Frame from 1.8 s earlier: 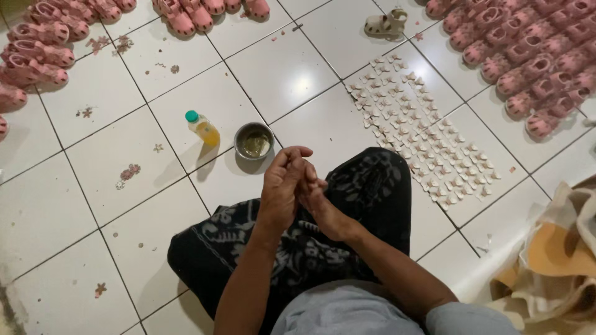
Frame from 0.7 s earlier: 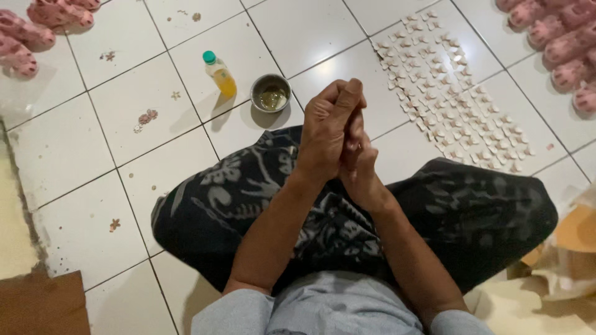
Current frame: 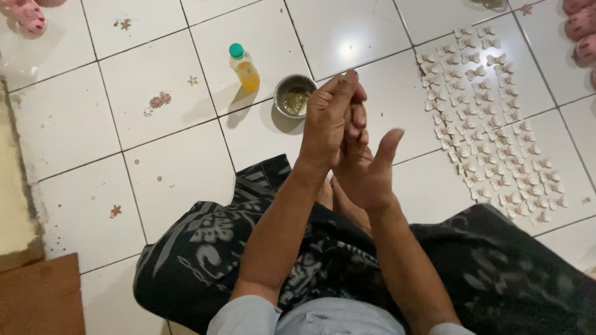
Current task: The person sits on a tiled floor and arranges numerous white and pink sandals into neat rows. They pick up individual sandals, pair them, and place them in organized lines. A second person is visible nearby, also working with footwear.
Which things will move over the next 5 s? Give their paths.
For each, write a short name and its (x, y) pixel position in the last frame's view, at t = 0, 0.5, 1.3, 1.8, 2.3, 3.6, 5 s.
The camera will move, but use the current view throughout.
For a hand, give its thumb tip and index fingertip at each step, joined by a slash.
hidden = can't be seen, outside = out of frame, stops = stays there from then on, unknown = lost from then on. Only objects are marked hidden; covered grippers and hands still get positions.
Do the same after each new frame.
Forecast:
left hand: (348, 70)/(365, 97) outside outside outside unknown
right hand: (411, 125)/(336, 122) outside outside outside unknown

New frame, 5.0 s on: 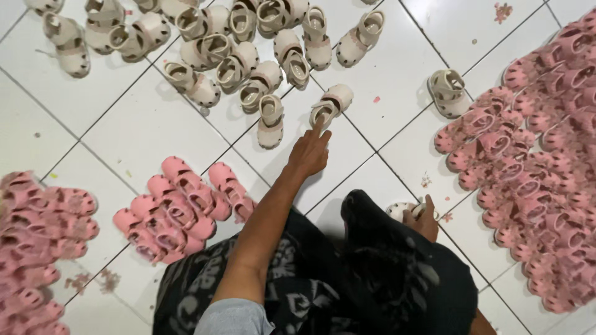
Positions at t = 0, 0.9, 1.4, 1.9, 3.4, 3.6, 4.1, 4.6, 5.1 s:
white sandal: (406, 212) (383, 113) (352, 137) (355, 145) (355, 145) (355, 145) (355, 145) (351, 145) (340, 139)
white sandal: (331, 105) (339, 100) (326, 134) (317, 139) (317, 139) (317, 139) (317, 139) (321, 140) (309, 130)
white sandal: (270, 121) (270, 121) (270, 121) (278, 114) (308, 92) (307, 92) (316, 99) (324, 111) (296, 104)
white sandal: (292, 59) (292, 59) (292, 59) (296, 53) (358, 89) (350, 88) (354, 100) (354, 114) (342, 114)
left hand: (332, 148)/(335, 128) (318, 116)/(318, 82) (318, 143)/(310, 119) (284, 140)/(271, 119) (286, 112)/(282, 84) (284, 109)/(283, 83) (295, 116)/(297, 89) (308, 128)/(300, 101) (310, 163)/(313, 159)
right hand: (398, 198)/(431, 180) (379, 128)/(398, 91) (362, 146)/(354, 115) (311, 87)/(302, 67) (369, 106)/(370, 72) (360, 102)/(357, 72) (362, 115)/(355, 83) (356, 150)/(357, 113) (335, 127)/(336, 112)

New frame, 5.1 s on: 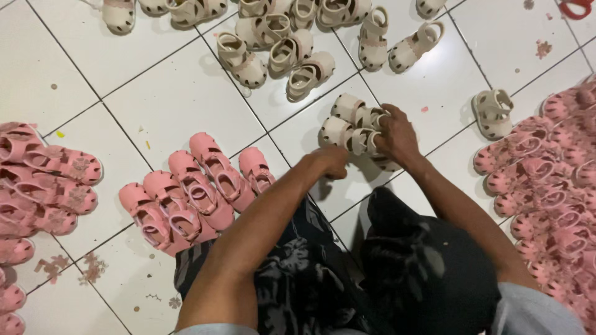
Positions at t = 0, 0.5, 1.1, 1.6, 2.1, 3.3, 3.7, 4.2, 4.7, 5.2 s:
white sandal: (377, 147) (335, 155) (339, 158) stops
white sandal: (342, 134) (306, 129) (319, 116) stops
white sandal: (382, 121) (358, 136) stops
white sandal: (310, 75) (310, 75) (393, 105) (392, 104) (416, 105) (373, 74) stops
white sandal: (493, 114) (493, 114) (493, 114) (443, 117) (441, 116) (385, 116) stops
white sandal: (373, 39) (373, 39) (373, 39) (373, 39) (373, 39) (400, 54) (393, 58) (415, 68) (406, 75) (384, 55)
white sandal: (415, 47) (415, 47) (415, 47) (415, 47) (415, 47) (417, 82) (421, 88) (426, 86) (408, 96) (392, 98)
left hand: (335, 171)/(337, 169) (321, 162)/(316, 165) (361, 153)/(358, 147) (380, 133)/(364, 109) (370, 117)/(384, 102) (373, 85)/(374, 56) (350, 91)/(362, 55) (363, 92)/(379, 69) (358, 98)/(374, 71) (317, 61)/(321, 29)
right hand: (371, 134)/(373, 120) (337, 81)/(329, 50) (394, 136)/(417, 110) (439, 136)/(459, 106) (433, 133)/(436, 105) (395, 110)/(418, 93) (415, 114)/(430, 90) (427, 112)/(434, 82) (412, 116)/(412, 87) (411, 46)/(430, 24)

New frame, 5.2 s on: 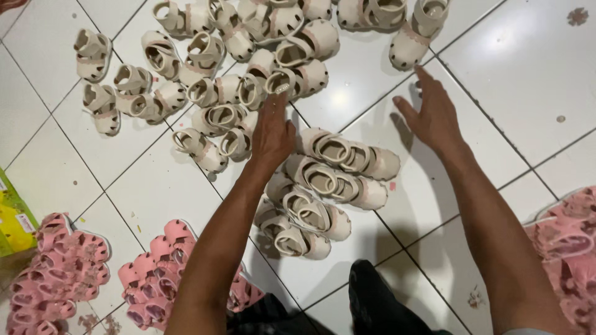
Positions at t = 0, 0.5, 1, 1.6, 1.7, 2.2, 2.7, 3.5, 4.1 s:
white sandal: (304, 244) (304, 244) (304, 244) (304, 244) (304, 244) (304, 244) (307, 239) (312, 225) (313, 221)
white sandal: (270, 221) (270, 221) (270, 221) (270, 221) (269, 221) (266, 218) (262, 215) (267, 210) (268, 205)
white sandal: (284, 193) (284, 193) (284, 193) (284, 193) (284, 193) (284, 193) (284, 193) (286, 187) (290, 182)
white sandal: (324, 219) (324, 219) (324, 219) (324, 219) (324, 219) (324, 219) (324, 219) (331, 208) (334, 206)
white sandal: (307, 172) (307, 172) (307, 172) (307, 172) (307, 172) (307, 172) (307, 172) (300, 182) (304, 175)
white sandal: (323, 146) (323, 146) (323, 146) (323, 146) (323, 146) (323, 146) (323, 146) (311, 150) (314, 146)
white sandal: (297, 81) (312, 89) (423, 117) (407, 131) (404, 131) (372, 121) (336, 114) stops
white sandal: (418, 34) (424, 42) (464, 127) (470, 155) (465, 154) (409, 133) (367, 129) (388, 135) (388, 134)
left hand: (288, 126)/(285, 94) (308, 112)/(304, 105) (373, 124)/(405, 88) (371, 136)/(380, 107) (367, 136)/(380, 102) (344, 132)/(351, 95) (282, 229)/(269, 221) (323, 216)/(285, 214) (322, 200)/(293, 204)
right hand: (393, 99)/(420, 64) (391, 77)/(422, 56) (445, 161)/(470, 133) (462, 181)/(480, 152) (459, 182)/(472, 151) (417, 160)/(421, 127) (369, 144)/(374, 108) (331, 172)/(355, 107) (348, 167)/(355, 116)

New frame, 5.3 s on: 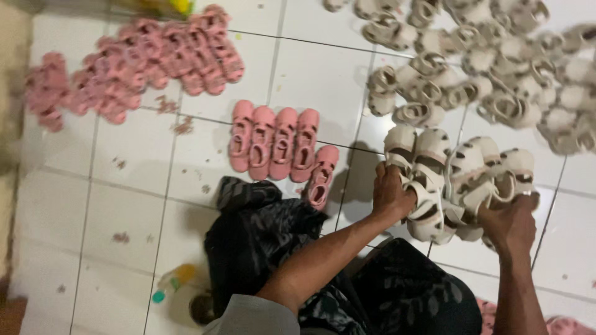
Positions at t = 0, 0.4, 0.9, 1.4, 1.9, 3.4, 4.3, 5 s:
white sandal: (402, 191) (317, 189) outside outside outside (53, 324) outside hidden
white sandal: (400, 149) (276, 135) (35, 295) outside outside (24, 320) outside hidden
white sandal: (431, 156) (317, 125) outside outside outside (26, 305) outside hidden
white sandal: (427, 212) (374, 212) (168, 318) outside outside (65, 306) outside hidden
white sandal: (463, 167) (370, 90) (161, 145) (17, 322) outside (56, 281) (56, 281) hidden
white sandal: (463, 221) (435, 173) (280, 179) (186, 319) outside (98, 278) (98, 278) hidden
white sandal: (484, 156) (370, 76) outside outside outside outside outside hidden
white sandal: (484, 207) (431, 143) (185, 171) outside outside outside outside hidden
white sandal: (515, 172) (455, 76) (251, 67) (115, 175) (89, 319) (78, 237) (78, 237) hidden
white sandal: (503, 200) (464, 112) (185, 115) outside outside outside outside hidden
left hand: (413, 189)/(400, 173) (326, 182)/(295, 174) outside/(48, 333) outside outside (41, 312)/(34, 313) outside outside
right hand: (475, 202)/(515, 199) (428, 159)/(467, 122) (216, 145)/(221, 106) outside outside (3, 314)/outside outside outside

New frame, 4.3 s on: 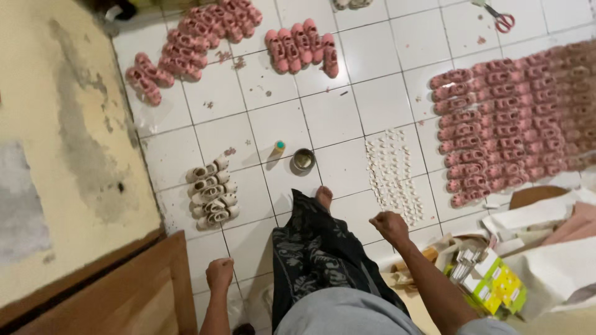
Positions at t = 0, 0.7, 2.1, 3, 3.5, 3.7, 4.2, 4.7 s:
left hand: (232, 256)/(233, 260) (296, 156)/(296, 167) outside/(398, 13) outside outside outside outside outside
right hand: (369, 219)/(374, 221) (447, 216)/(443, 211) outside/(576, 2) outside outside outside outside outside

